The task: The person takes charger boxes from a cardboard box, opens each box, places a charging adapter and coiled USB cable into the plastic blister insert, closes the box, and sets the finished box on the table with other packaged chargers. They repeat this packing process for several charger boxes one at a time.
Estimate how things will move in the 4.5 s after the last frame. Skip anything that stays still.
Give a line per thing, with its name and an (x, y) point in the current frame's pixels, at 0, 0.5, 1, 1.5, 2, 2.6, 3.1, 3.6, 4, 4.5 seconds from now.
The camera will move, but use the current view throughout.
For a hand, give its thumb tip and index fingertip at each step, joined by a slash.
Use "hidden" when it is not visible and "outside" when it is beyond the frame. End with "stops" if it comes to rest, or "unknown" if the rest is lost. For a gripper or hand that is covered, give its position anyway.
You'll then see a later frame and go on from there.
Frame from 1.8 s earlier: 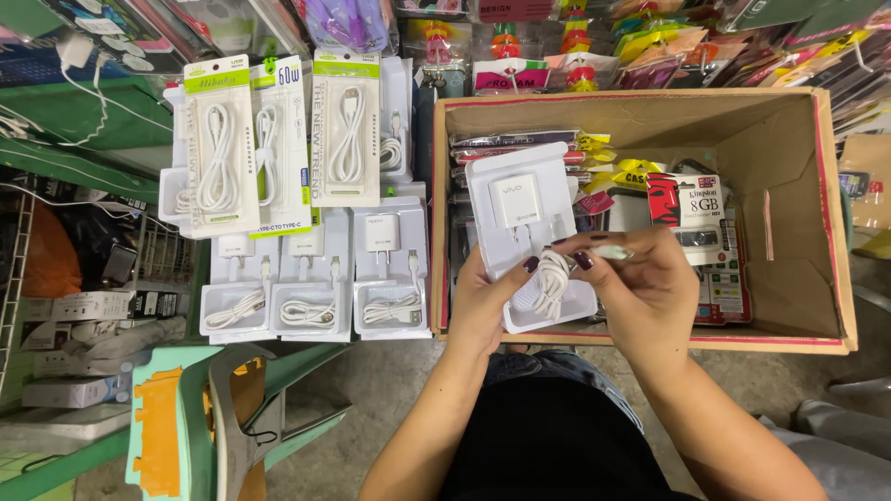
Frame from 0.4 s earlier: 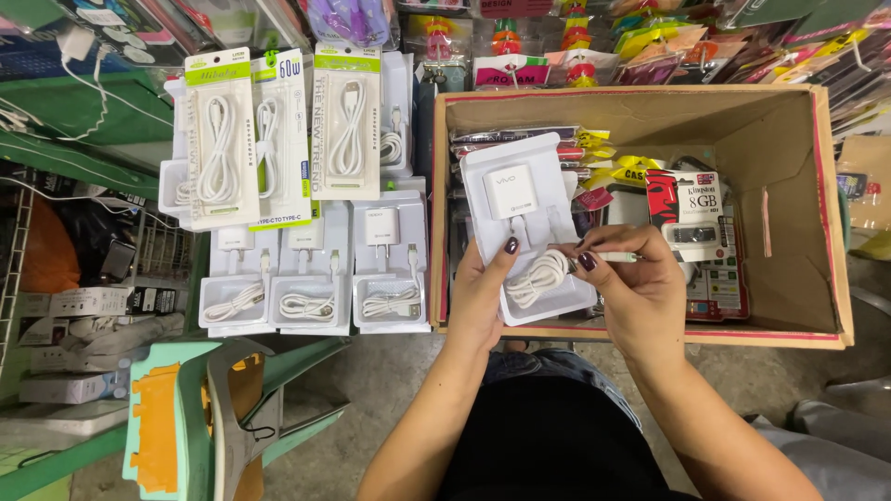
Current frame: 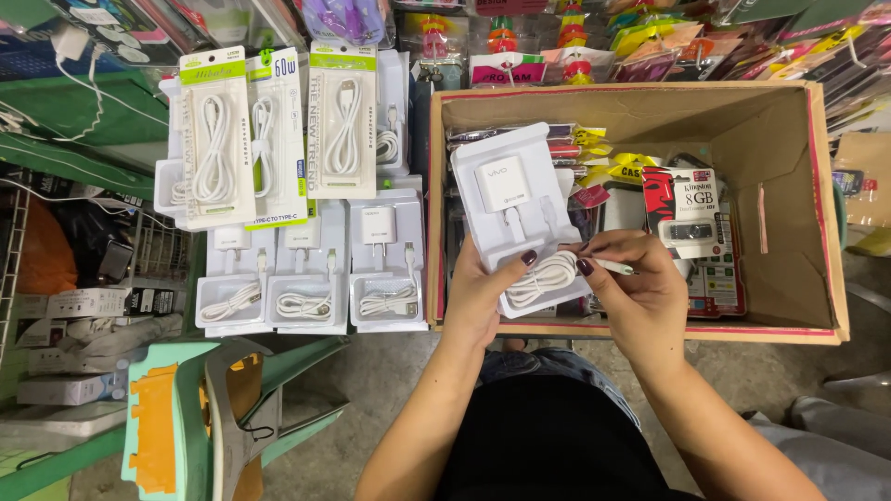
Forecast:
white blister tray with vivo charger: (521, 218) (538, 203) (541, 206) (552, 215) (549, 215) (559, 218) (560, 220) (558, 222) (555, 216) (533, 187)
coiled white USB cable: (543, 278) (546, 266) (545, 277) (555, 284) (555, 282) (561, 285) (560, 287) (559, 290) (557, 285) (540, 261)
left hand: (526, 258)/(509, 215) (531, 283)/(518, 214) (541, 285)/(520, 214) (549, 298)/(528, 218) (553, 296)/(528, 221) (560, 298)/(535, 224) (556, 299)/(535, 227) (556, 301)/(533, 230) (554, 295)/(531, 225) (537, 261)/(512, 199)
right hand: (589, 267)/(608, 255) (593, 268)/(613, 263) (591, 275)/(605, 261) (612, 254)/(617, 239) (593, 231)/(600, 219) (599, 222)/(592, 202) (595, 222)/(587, 207) (589, 224)/(583, 210) (590, 220)/(582, 205) (561, 246)/(560, 199)

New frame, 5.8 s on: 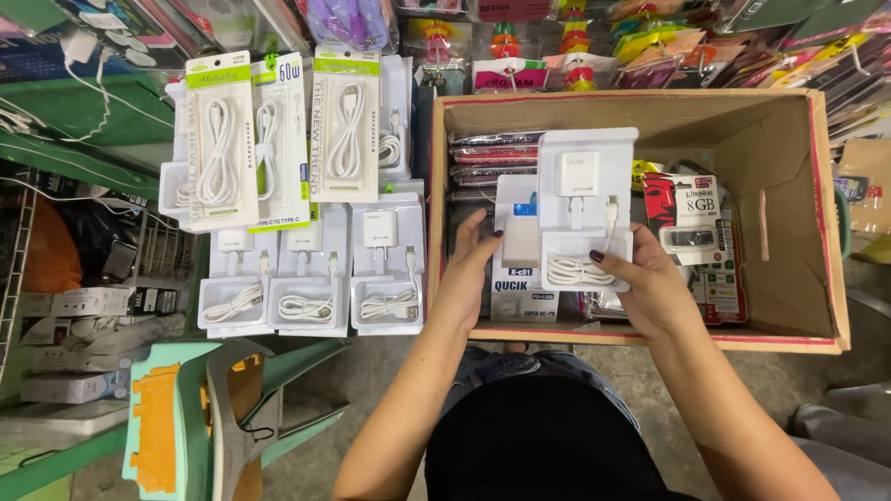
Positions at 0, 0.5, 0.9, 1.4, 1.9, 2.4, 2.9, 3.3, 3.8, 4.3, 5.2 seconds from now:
white blister tray with vivo charger: (586, 209) (586, 205) (593, 204) (563, 223) (544, 219) (513, 231) (378, 287) (284, 312) (256, 293) (268, 274) (266, 274)
coiled white USB cable: (579, 270) (581, 267) (594, 267) (581, 287) (555, 288) (526, 299) (398, 357) (341, 338) (315, 299) (325, 267) (323, 264)
white and blue QUCIK charger box: (521, 257) (521, 254) (528, 229) (517, 201) (512, 193) (487, 200) (353, 256) (232, 303) (205, 300) (219, 288) (219, 285)
left hand: (494, 234)/(485, 209) (518, 239)/(493, 217) (513, 217)/(506, 212) (493, 197)/(491, 182) (477, 195)/(489, 179) (450, 199)/(460, 179) (328, 291)/(308, 248) (236, 342)/(214, 314) (225, 325)/(215, 312) (249, 313)/(216, 314) (231, 329)/(226, 302)
right hand: (604, 256)/(611, 226) (604, 252)/(598, 220) (622, 241)/(611, 220) (611, 245)/(595, 221) (579, 250)/(575, 221) (562, 254)/(547, 206) (420, 313)/(411, 259) (317, 290)/(296, 263) (306, 281)/(298, 250) (322, 258)/(312, 226) (336, 247)/(330, 219)

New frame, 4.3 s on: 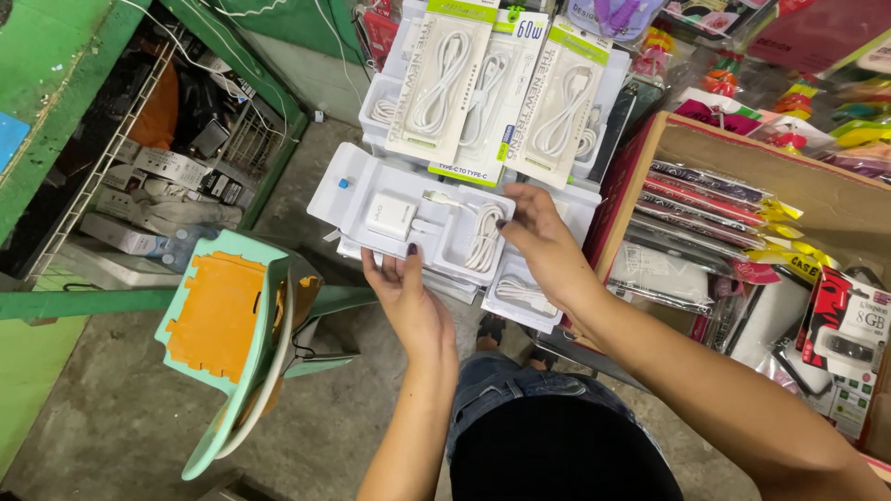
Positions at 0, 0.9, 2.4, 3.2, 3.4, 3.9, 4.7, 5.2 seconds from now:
white blister tray with vivo charger: (430, 223) (431, 221) (475, 217) stops
coiled white USB cable: (483, 237) (484, 234) (521, 230) stops
white and blue QUCIK charger box: (397, 220) (400, 217) (457, 208) stops
white and blue QUCIK charger box: hidden hidden hidden (602, 302) (607, 308) (621, 299) (755, 336) (816, 284)
pale phone case in clear wrapper: (663, 276) (663, 276) (626, 263) (656, 247) (666, 252) (667, 241) hidden hidden
left hand: (412, 255)/(369, 242) (404, 265)/(391, 235) (657, 317)/(653, 316) (636, 273)/(651, 250) (654, 268)/(658, 261) (646, 261)/(662, 244) (713, 266)/(696, 206) (738, 324)/(732, 280)
right hand: (502, 229)/(500, 194) (513, 223)/(512, 192) (733, 312)/(710, 296) (622, 289)/(612, 291) (621, 283)/(618, 295) (625, 278)/(620, 279) (780, 321)/(752, 283) (843, 306)/(855, 260)

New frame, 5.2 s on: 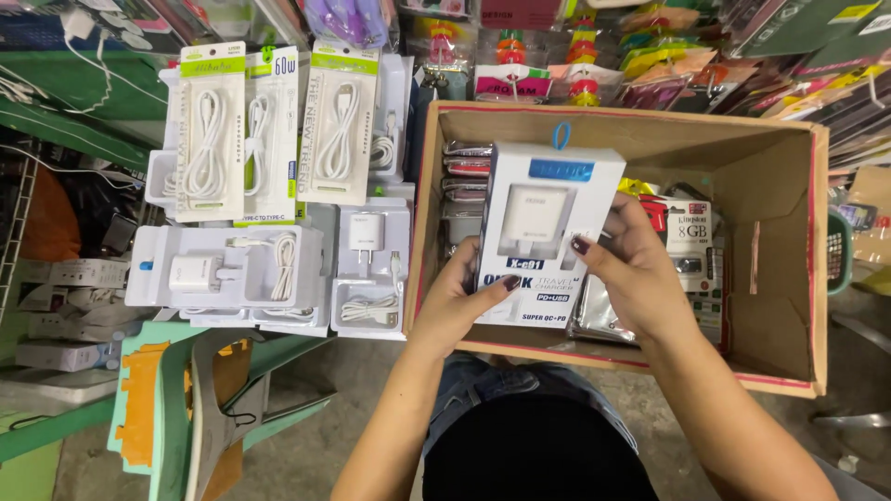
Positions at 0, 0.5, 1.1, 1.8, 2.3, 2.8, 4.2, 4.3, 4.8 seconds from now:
white and blue QUCIK charger box: (543, 237) (531, 233) (514, 285) (512, 253) (537, 266) (527, 240) (502, 250) stops
left hand: (512, 289)/(507, 248) (502, 273)/(488, 242) (496, 333)/(515, 230) (525, 297)/(481, 195) (548, 318)/(497, 211) (486, 254)/(442, 210) (444, 222)/(471, 222) (446, 221)/(472, 220) (455, 216)/(470, 216)
right hand: (579, 247)/(585, 200) (568, 253)/(590, 181) (560, 302)/(527, 279) (531, 294)/(548, 217) (550, 264)/(560, 196) (592, 238)/(594, 189) (560, 304)/(554, 232) (559, 303)/(557, 230) (556, 296)/(565, 226)

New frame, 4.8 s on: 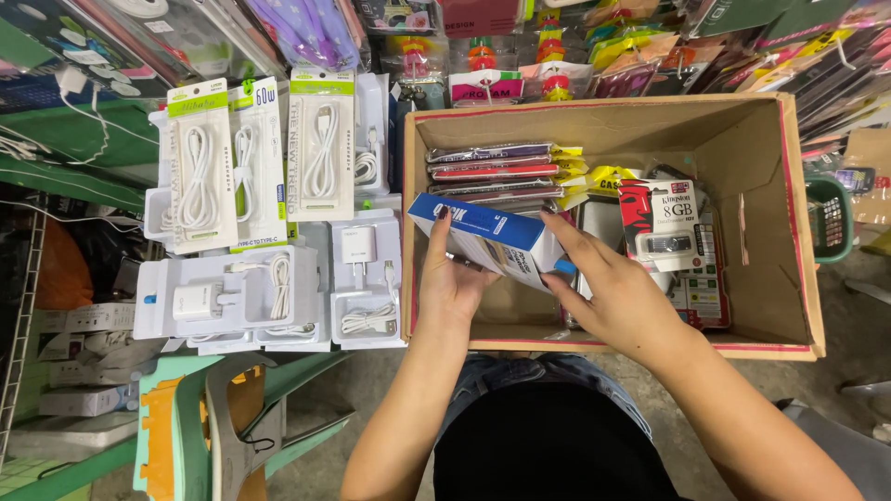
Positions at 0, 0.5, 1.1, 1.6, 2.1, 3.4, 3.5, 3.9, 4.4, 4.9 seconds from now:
white and blue QUCIK charger box: (490, 239) (486, 240) (488, 243) (501, 235) (513, 254) (524, 252) (513, 253) (507, 252) (512, 249) (517, 249)
left hand: (443, 218)/(460, 217) (441, 214)/(454, 215) (435, 214)/(459, 211) (440, 227)/(484, 220) (461, 242)/(519, 225) (469, 254)/(518, 230) (460, 256)/(508, 231) (457, 258)/(497, 232) (450, 256)/(511, 226) (462, 260)/(525, 234)
right hand: (547, 284)/(547, 214) (561, 283)/(557, 217) (575, 289)/(553, 225) (541, 275)/(547, 226) (558, 272)/(555, 245) (553, 214)/(553, 225) (549, 224)/(551, 207) (540, 268)/(572, 225) (581, 250)/(579, 227) (520, 319)/(526, 263)

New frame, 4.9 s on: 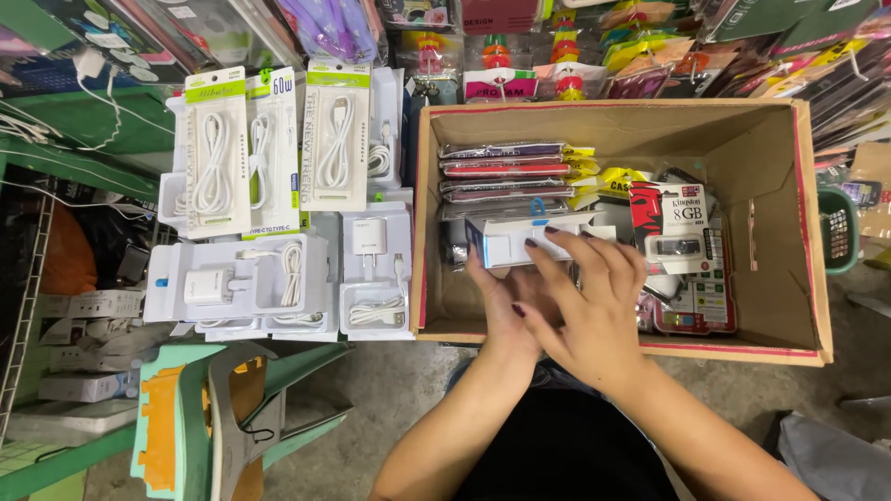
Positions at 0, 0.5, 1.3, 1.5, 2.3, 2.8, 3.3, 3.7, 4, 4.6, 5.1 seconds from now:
white and blue QUCIK charger box: (526, 239) (537, 237) (516, 224) (517, 222) (513, 221) (479, 227) (485, 235) (468, 248) (467, 254) (469, 237) (460, 233)
left hand: (470, 250)/(534, 227) (476, 251)/(544, 238) (452, 232)/(494, 200) (455, 232)/(495, 200) (479, 245)/(511, 210) (451, 295)/(484, 221) (442, 294)/(458, 221) (441, 316)/(414, 188) (448, 324)/(414, 193) (425, 299)/(437, 203) (410, 291)/(428, 216)
right hand: (527, 308)/(536, 250) (500, 316)/(501, 261) (573, 283)/(561, 257) (570, 283)/(561, 255) (581, 309)/(581, 280) (597, 272)/(573, 272) (579, 268)/(562, 252) (576, 268)/(552, 253) (572, 262)/(542, 250) (574, 248)/(548, 236) (596, 249)/(565, 228)

